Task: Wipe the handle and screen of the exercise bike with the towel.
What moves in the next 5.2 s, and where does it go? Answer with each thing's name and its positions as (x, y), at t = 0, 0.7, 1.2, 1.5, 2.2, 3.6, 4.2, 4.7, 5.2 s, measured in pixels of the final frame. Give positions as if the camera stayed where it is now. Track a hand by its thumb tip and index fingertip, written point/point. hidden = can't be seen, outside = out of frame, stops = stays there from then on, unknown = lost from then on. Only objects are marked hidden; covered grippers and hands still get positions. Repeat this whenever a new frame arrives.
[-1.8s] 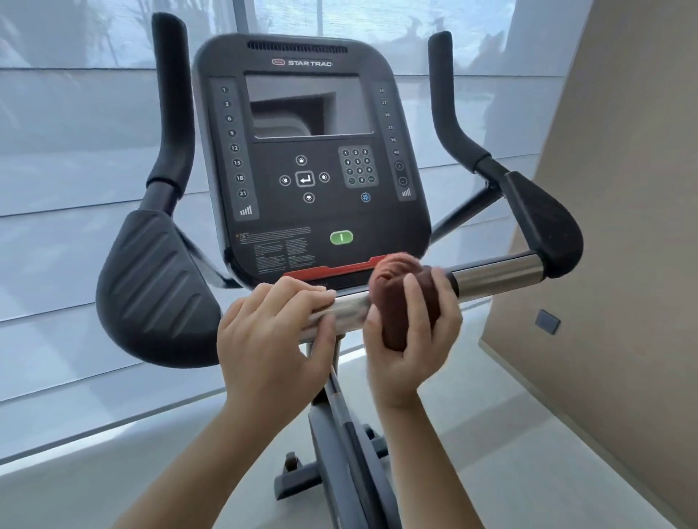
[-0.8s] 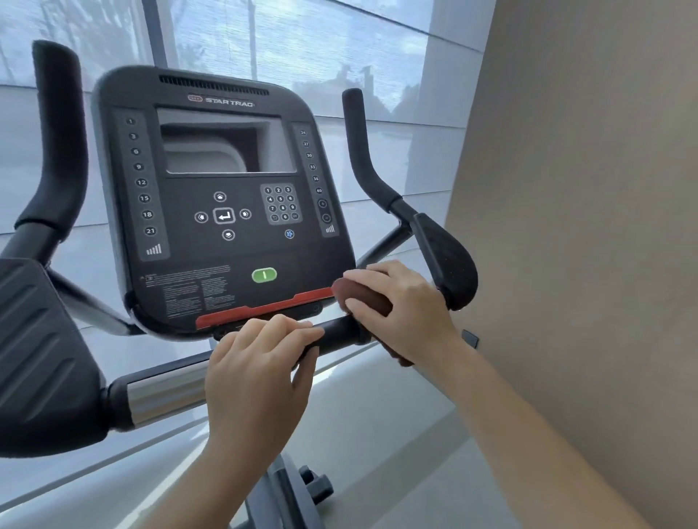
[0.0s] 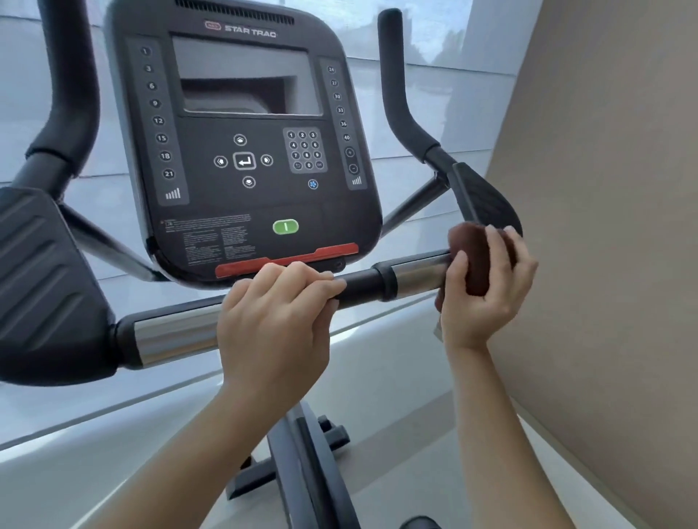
brown towel: (473, 260) (417, 278) (191, 332) (102, 480) hidden outside outside (649, 298) (497, 190)
left hand: (324, 291)/(333, 285) (321, 304)/(334, 290) (112, 395)/(138, 360) outside/(12, 486) unknown
right hand: (471, 241)/(486, 227) (403, 264)/(427, 245) (157, 335)/(181, 280) (81, 457)/(106, 386) unknown

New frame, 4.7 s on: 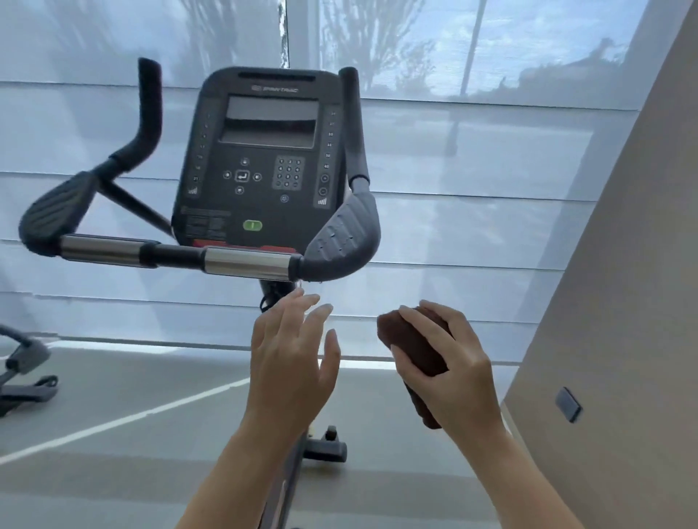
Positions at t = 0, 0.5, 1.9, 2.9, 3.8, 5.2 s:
brown towel: (416, 347) (350, 216) (327, 304) (300, 305) (388, 281) (356, 191)
left hand: (325, 333)/(322, 313) (296, 257)/(296, 252) (289, 270)/(293, 257) (285, 268)/(292, 254) (287, 268)/(294, 254) (307, 267)/(297, 260)
right hand: (396, 349)/(401, 309) (335, 219)/(337, 191) (313, 314)/(323, 284) (282, 301)/(305, 284) (373, 280)/(387, 260) (341, 195)/(341, 172)

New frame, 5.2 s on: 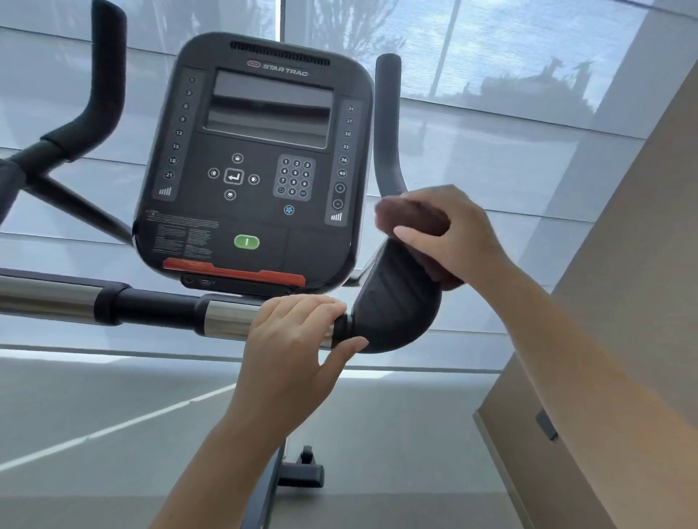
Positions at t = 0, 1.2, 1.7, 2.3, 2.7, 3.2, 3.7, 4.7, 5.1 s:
brown towel: (418, 225) (437, 234) (429, 221) (441, 253) (455, 293) (422, 339) (441, 358) (497, 232) (407, 162)
left hand: (361, 337)/(338, 318) (389, 334)/(365, 311) (385, 337)/(364, 313) (390, 332)/(359, 311) (386, 332)/(347, 313) (354, 328)/(348, 310) (365, 328)/(345, 314) (415, 213)/(411, 198) (401, 196)/(389, 175)
right hand: (397, 229)/(398, 196) (426, 242)/(426, 206) (421, 225)/(417, 195) (433, 251)/(443, 224) (448, 288)/(470, 265) (410, 325)/(452, 320) (421, 343)/(456, 318) (474, 236)/(498, 202) (398, 163)/(405, 136)

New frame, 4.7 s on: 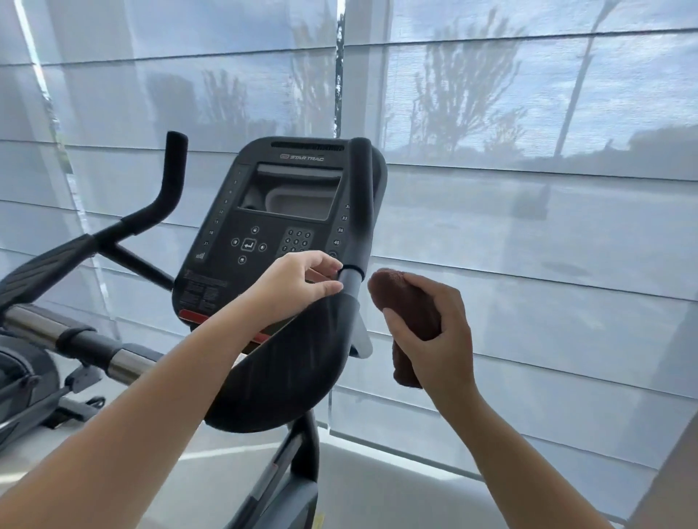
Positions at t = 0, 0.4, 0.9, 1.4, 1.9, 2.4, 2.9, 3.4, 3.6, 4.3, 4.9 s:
brown towel: (409, 314) (367, 234) (351, 162) (376, 157) (369, 270) (375, 234) (391, 196) (387, 227) (380, 204) (377, 230) (380, 212)
left hand: (341, 285)/(344, 270) (354, 267)/(351, 246) (345, 277)/(349, 248) (342, 281)/(347, 251) (339, 282)/(347, 259) (332, 275)/(343, 260) (353, 272)/(348, 262) (378, 278)/(355, 263) (366, 268)/(345, 262) (356, 272)/(355, 259) (357, 256)/(354, 239)
right hand: (386, 316)/(403, 279) (357, 235)/(364, 210) (341, 170)/(345, 146) (363, 166)/(368, 138) (355, 270)/(359, 243) (366, 234)/(376, 212) (380, 197)/(391, 178) (375, 228)/(385, 207) (371, 204)/(377, 186) (370, 234)/(371, 213) (376, 215)/(380, 195)

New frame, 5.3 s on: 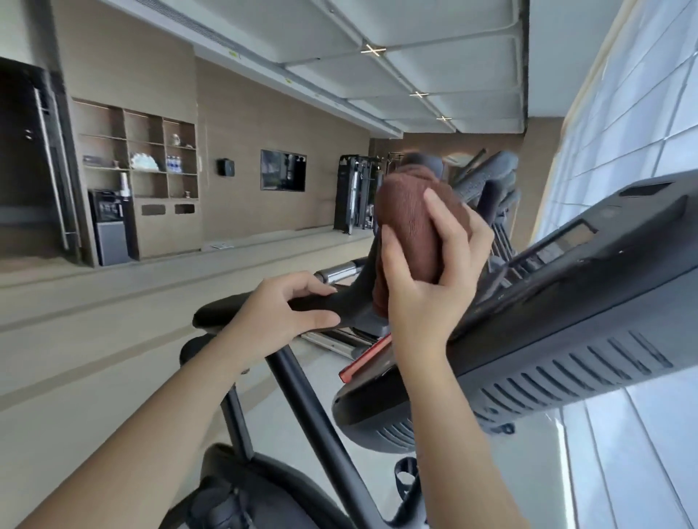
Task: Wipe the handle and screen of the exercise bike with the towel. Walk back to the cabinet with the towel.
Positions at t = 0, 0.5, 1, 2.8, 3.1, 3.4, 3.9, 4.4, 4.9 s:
brown towel: (414, 229) (434, 216) (455, 198) (420, 261) (442, 184) (401, 301) (341, 333) (117, 384) outside
left hand: (338, 317)/(341, 292) (335, 320)/(341, 290) (330, 318)/(336, 292) (333, 310)/(341, 292) (331, 313)/(337, 288) (334, 310)/(337, 286) (308, 329)/(317, 294) (52, 402)/(64, 374) outside
right hand: (386, 229)/(420, 196) (417, 210)/(465, 178) (433, 188)/(487, 159) (408, 251)/(441, 240) (423, 180)/(462, 150) (377, 294)/(419, 271) (316, 334)/(344, 307) (90, 386)/(119, 347) outside

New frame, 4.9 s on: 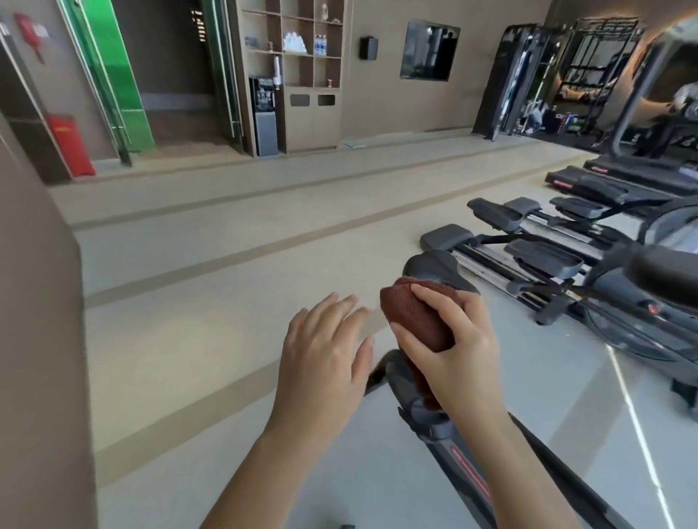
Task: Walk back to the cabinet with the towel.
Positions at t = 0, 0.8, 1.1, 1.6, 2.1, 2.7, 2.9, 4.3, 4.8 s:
brown towel: (421, 319) (295, 176) (248, 147) (258, 125) (272, 107) (271, 93) (279, 93) (290, 77) (289, 71)
left hand: (369, 335)/(364, 318) (269, 185)/(267, 182) (227, 158)/(225, 153) (241, 131)/(241, 130) (262, 114)/(262, 114) (261, 96)/(262, 96) (270, 96)/(270, 95) (284, 79)/(283, 79) (283, 74)/(282, 72)
right hand: (394, 327)/(409, 287) (284, 179)/(289, 163) (240, 149)/(243, 135) (251, 127)/(255, 117) (267, 109)/(270, 100) (267, 94)/(270, 87) (276, 94)/(279, 88) (288, 78)/(290, 74) (287, 71)/(288, 67)

